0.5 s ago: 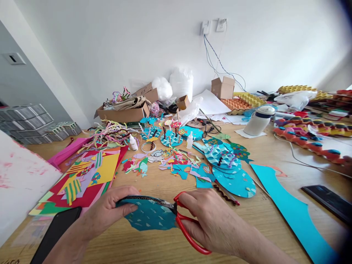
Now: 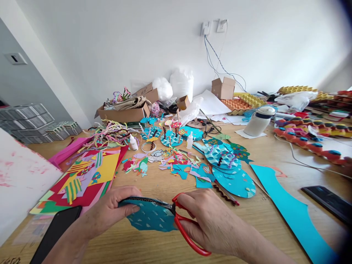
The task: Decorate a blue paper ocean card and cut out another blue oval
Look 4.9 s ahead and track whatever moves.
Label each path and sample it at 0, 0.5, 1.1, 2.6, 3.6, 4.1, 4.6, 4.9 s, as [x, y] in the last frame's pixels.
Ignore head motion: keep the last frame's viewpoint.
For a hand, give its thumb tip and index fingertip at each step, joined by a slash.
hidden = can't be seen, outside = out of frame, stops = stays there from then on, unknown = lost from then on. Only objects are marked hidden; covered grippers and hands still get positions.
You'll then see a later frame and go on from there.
left hand: [139, 208]/[143, 205] [142, 207]/[144, 207] [140, 209]/[145, 208] [145, 211]/[145, 216] [146, 212]/[147, 218] [150, 213]/[152, 221] [148, 211]/[153, 216] [147, 210]/[146, 217]

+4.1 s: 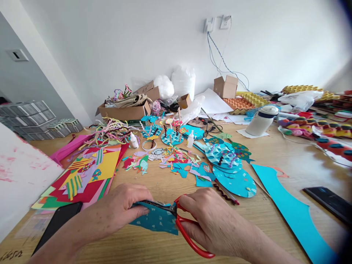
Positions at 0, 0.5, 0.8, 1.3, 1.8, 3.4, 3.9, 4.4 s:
red-handled scissors: [177, 213] [176, 211] [174, 212] [173, 212] [174, 213] [186, 177] [174, 200] [173, 199]
speckled blue oval card with blue backing paper: [152, 219] [151, 215] [149, 218] [151, 220] [152, 220] [138, 190] [129, 190] [130, 192]
left hand: [149, 210]/[151, 218] [148, 208]/[152, 213] [147, 208]/[145, 214] [148, 209]/[148, 216] [147, 210]/[149, 216] [133, 194]/[120, 179] [124, 191]/[113, 178] [126, 194]/[115, 180]
right hand: [181, 219]/[187, 219] [180, 216]/[187, 218] [180, 216]/[186, 218] [177, 217]/[185, 219] [179, 217]/[185, 218] [171, 182]/[177, 179] [170, 202]/[179, 213] [171, 202]/[180, 213]

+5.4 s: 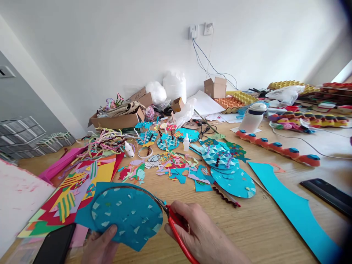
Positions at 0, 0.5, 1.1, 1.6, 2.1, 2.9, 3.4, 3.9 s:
red-handled scissors: [170, 217] [165, 225] [164, 228] [165, 231] [166, 230] [165, 228] stops
speckled blue oval card with blue backing paper: [126, 213] [127, 218] [128, 226] [128, 228] [129, 227] hidden hidden [128, 227]
right hand: [168, 222]/[178, 231] [168, 232]/[168, 229] [171, 233]/[166, 229] [171, 239]/[170, 239] [170, 235]/[175, 239] [171, 237]/[169, 237] [171, 232]/[173, 234] [171, 232]/[171, 234]

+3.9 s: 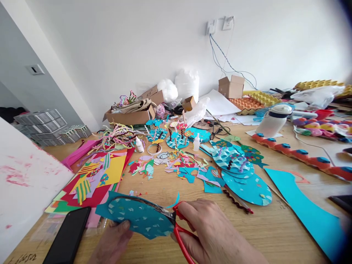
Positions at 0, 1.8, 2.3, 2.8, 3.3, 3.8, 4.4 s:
red-handled scissors: [175, 221] [178, 224] [177, 225] [177, 225] [175, 226] [175, 224] [179, 228]
speckled blue oval card with blue backing paper: [138, 216] hidden [141, 221] [140, 220] [138, 222] [139, 222] [142, 225]
right hand: [181, 226]/[180, 228] [183, 230]/[186, 233] [182, 232]/[187, 237] [182, 233]/[186, 235] [179, 232]/[185, 236] [181, 231]/[185, 235] [184, 235]/[188, 237]

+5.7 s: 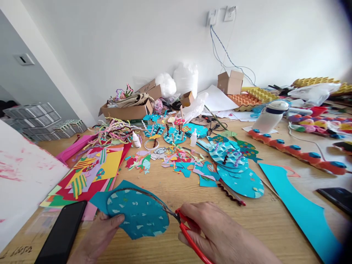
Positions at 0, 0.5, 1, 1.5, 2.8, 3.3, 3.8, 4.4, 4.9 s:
red-handled scissors: [180, 220] [178, 218] [176, 216] [179, 219] [173, 216] [169, 219] stops
speckled blue oval card with blue backing paper: [135, 212] [136, 213] [135, 214] [132, 209] [139, 218] stops
left hand: [126, 212]/[126, 200] [127, 213]/[126, 202] [125, 214]/[126, 202] [122, 209]/[122, 195] [127, 219]/[129, 204] [127, 221]/[128, 209] stops
right hand: [183, 227]/[188, 232] [179, 223]/[185, 228] [174, 222]/[184, 232] [180, 227]/[188, 236] [175, 221]/[181, 227] [172, 225]/[176, 225] [172, 226]/[176, 225] [172, 223]/[180, 225] [171, 225]/[177, 224]

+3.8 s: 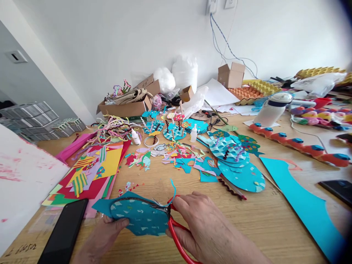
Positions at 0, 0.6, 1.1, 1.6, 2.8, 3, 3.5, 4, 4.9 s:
left hand: [129, 217]/[130, 206] [129, 217]/[130, 206] [129, 217]/[131, 207] [129, 217]/[131, 207] [128, 218]/[132, 208] [128, 217]/[133, 207] [130, 219]/[135, 207] [131, 218]/[134, 207] [133, 221]/[139, 212]
right hand: [172, 223]/[177, 221] [172, 220]/[180, 221] [172, 221]/[177, 220] [173, 217]/[181, 220] [172, 220]/[181, 221] [172, 220]/[179, 220] [173, 220]/[180, 220] [175, 218]/[181, 221] [176, 223]/[184, 227]

